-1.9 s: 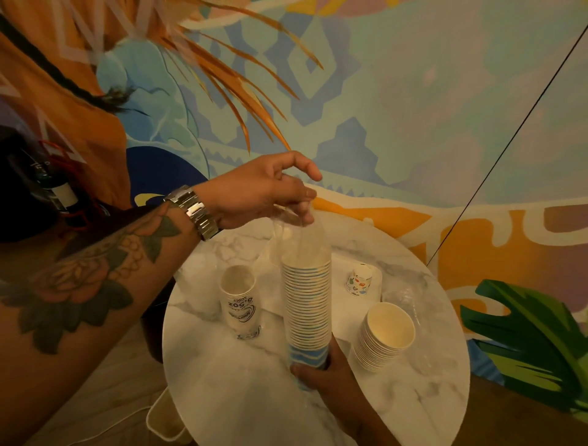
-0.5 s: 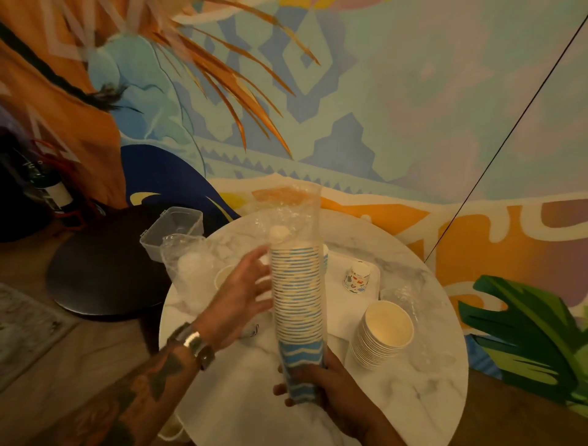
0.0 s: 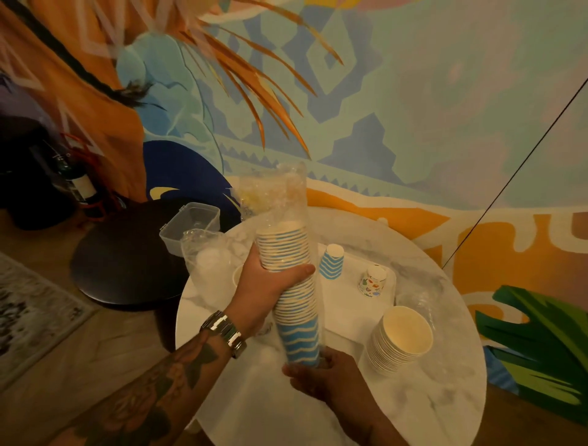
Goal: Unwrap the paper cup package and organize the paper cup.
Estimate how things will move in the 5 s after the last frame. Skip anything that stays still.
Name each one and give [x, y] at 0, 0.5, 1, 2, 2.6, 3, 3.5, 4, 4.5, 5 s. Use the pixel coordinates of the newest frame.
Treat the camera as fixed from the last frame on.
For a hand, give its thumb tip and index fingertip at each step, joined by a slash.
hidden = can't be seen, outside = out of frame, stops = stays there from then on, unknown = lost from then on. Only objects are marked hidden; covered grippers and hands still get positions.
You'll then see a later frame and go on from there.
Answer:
blue striped paper cup stack: [292, 294] [296, 279] [290, 257] [289, 243] [281, 236] [287, 231] [290, 232] [285, 229] [290, 227] [288, 234]
clear plastic cup sleeve: [286, 257] [292, 256] [290, 255] [291, 257] [286, 268] [296, 276] [302, 286] [304, 298] [324, 309] [320, 347]
left hand: [312, 273]/[287, 242] [322, 293]/[295, 257] [322, 287]/[285, 248] [320, 280]/[291, 241] [305, 276]/[286, 233] [312, 285]/[290, 238] [316, 283]/[296, 245] [314, 273]/[296, 232] [319, 269]/[294, 226] [317, 274]/[293, 233]
right hand: [285, 378]/[288, 359] [302, 357]/[300, 350] [312, 326]/[301, 318] [294, 343]/[291, 316] [293, 313]/[287, 289] [292, 330]/[308, 309] [308, 320]/[301, 309] [305, 316]/[297, 293] [310, 329]/[319, 309] [320, 366]/[311, 337]

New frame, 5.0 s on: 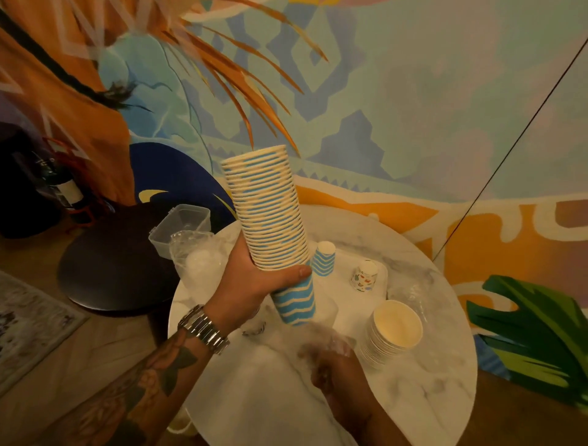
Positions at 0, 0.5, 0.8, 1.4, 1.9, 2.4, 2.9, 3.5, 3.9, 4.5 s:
blue striped paper cup stack: [275, 234] [313, 312] [325, 317] [341, 324] stops
clear plastic cup sleeve: [312, 345] [349, 407] [363, 427] [370, 428] [352, 417] [341, 410] [333, 406] [293, 410] [238, 391] [238, 391]
floral paper cup stack: [240, 293] [240, 293] [240, 293] [240, 293] [240, 293] [240, 293] [240, 293] [240, 293] [249, 294] [234, 279]
printed plastic cup sleeve: hidden [246, 306] [246, 306] [246, 306] [246, 306] [246, 306] [246, 306] [246, 306] [248, 304] [232, 282]
left hand: [305, 273]/[280, 233] [341, 360]/[311, 305] [345, 359]/[319, 316] [347, 371]/[313, 324] [321, 419]/[315, 426] [290, 408]/[265, 385] outside/[314, 419] [279, 394]/[275, 366] [259, 302]/[211, 254] [221, 260]/[192, 223]
right hand: [313, 364]/[303, 335] [367, 423]/[364, 410] [371, 445]/[370, 433] outside/[382, 433] [361, 421]/[366, 420] [387, 419]/[394, 414] [358, 419]/[360, 398] [315, 415]/[311, 402] [269, 369]/[268, 350] [278, 339]/[274, 339]

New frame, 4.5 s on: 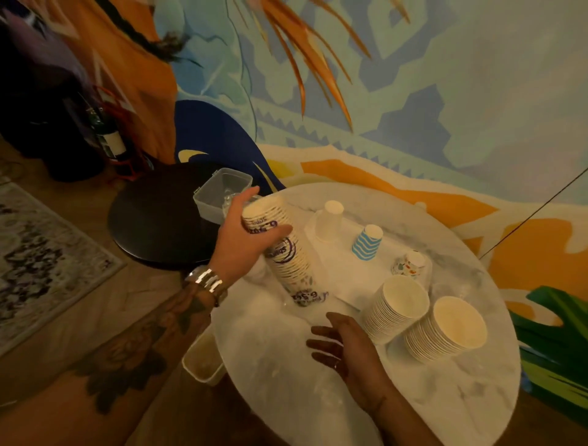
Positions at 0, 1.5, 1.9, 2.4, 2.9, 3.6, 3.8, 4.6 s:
floral paper cup stack: [283, 250] [299, 285] [299, 281] [286, 260] [287, 253] [286, 229] [285, 223] [290, 206]
printed plastic cup sleeve: [285, 253] [272, 244] [279, 238] [271, 217] [277, 211] [286, 217] [286, 217] [291, 206]
left hand: [285, 229]/[257, 187] [231, 110]/[237, 118] [199, 84]/[223, 101] [298, 252]/[275, 214] [309, 250]/[281, 214] [313, 261]/[292, 222] [310, 255]/[290, 216] [312, 252]/[296, 210]
right hand: [328, 316]/[322, 315] [328, 308]/[308, 304] [330, 306]/[308, 303] [320, 295]/[299, 294] [316, 296]/[316, 307] [305, 306]/[305, 286] [308, 311]/[295, 284] [296, 294]/[293, 274]

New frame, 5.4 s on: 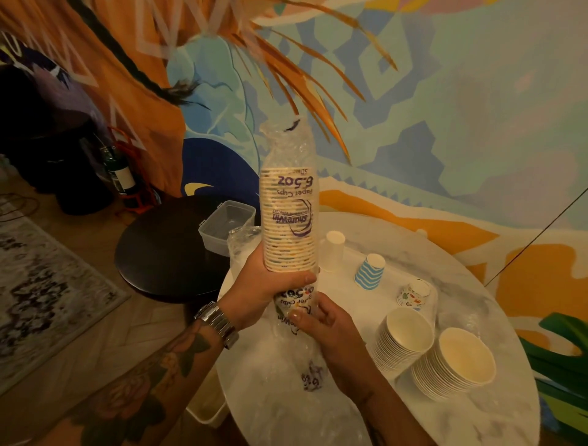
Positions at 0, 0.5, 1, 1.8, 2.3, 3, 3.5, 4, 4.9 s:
floral paper cup stack: [290, 239] [283, 235] [292, 238] [284, 227] [292, 228] [285, 224] [288, 233] [286, 235] [255, 237]
printed plastic cup sleeve: [291, 253] [289, 260] [294, 278] [300, 288] [300, 303] [298, 311] [304, 331] [312, 336] [317, 375]
left hand: [311, 282]/[299, 245] [307, 287]/[297, 244] [311, 288]/[295, 246] [311, 288]/[303, 243] [310, 274]/[298, 228] [306, 277]/[290, 227] [306, 281]/[294, 238] [308, 276]/[290, 228] [283, 263]/[260, 226]
right hand: [290, 312]/[288, 296] [290, 321]/[283, 304] [290, 334]/[280, 315] [299, 314]/[299, 309] [293, 318]/[288, 296] [294, 312]/[296, 329] [297, 310]/[285, 295] [294, 315]/[295, 296] [310, 365]/[304, 333]

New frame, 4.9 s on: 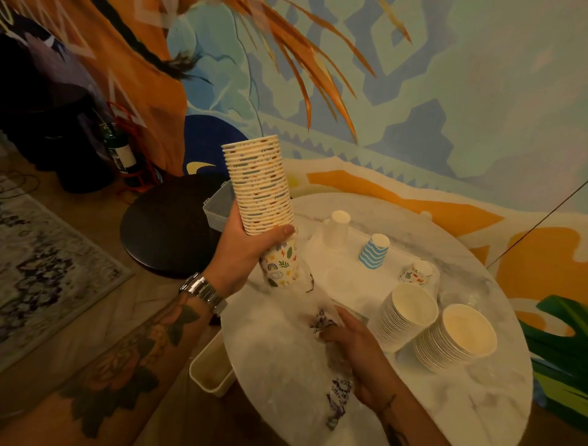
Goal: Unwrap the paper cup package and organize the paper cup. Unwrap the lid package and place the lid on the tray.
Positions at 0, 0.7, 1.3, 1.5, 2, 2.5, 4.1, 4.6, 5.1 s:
floral paper cup stack: [265, 210] [264, 266] [334, 286] [347, 292] [358, 290] stops
printed plastic cup sleeve: [323, 345] [312, 379] [313, 389] [316, 389] [317, 384] [336, 392] [298, 347] stops
crinkled clear plastic bag: [251, 216] [251, 216] [251, 216] [251, 216] [251, 216] [251, 216] [235, 205] [234, 216] [228, 214]
left hand: [293, 235]/[269, 200] [291, 296]/[259, 250] [351, 321]/[323, 276] [362, 325]/[337, 280] [337, 333]/[321, 286] [315, 413]/[336, 383] [255, 229]/[263, 220] [255, 252]/[251, 240] [255, 253]/[256, 240]
right hand: [317, 335]/[311, 306] [321, 369]/[322, 334] [318, 403]/[326, 354] [321, 399]/[328, 356] [323, 397]/[333, 346] [365, 425]/[350, 387] [263, 219]/[263, 212] [254, 237]/[272, 227] [237, 235]/[268, 226]

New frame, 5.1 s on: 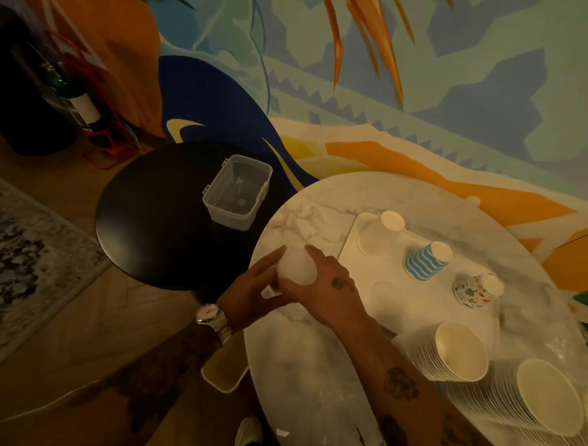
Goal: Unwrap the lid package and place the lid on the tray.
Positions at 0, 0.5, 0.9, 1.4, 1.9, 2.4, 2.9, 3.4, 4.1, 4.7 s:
crinkled clear plastic bag: [283, 285] [273, 295] [273, 292] [281, 283] [288, 289] [292, 297] stops
left hand: [299, 296]/[293, 268] [291, 303]/[287, 271] [288, 305]/[280, 278] [309, 294]/[281, 249] [305, 301]/[283, 266] [301, 306]/[284, 263] [284, 273]/[282, 266] [278, 264]/[287, 259] [287, 269]/[290, 262] [293, 250]/[291, 257]
right hand: [274, 274]/[306, 245] [270, 286]/[299, 243] [272, 285]/[313, 243] [272, 276]/[292, 235] [271, 284]/[297, 242] [279, 280]/[306, 240] [287, 275]/[317, 236] [290, 280]/[319, 237] [286, 281]/[318, 236] [278, 280]/[326, 244]

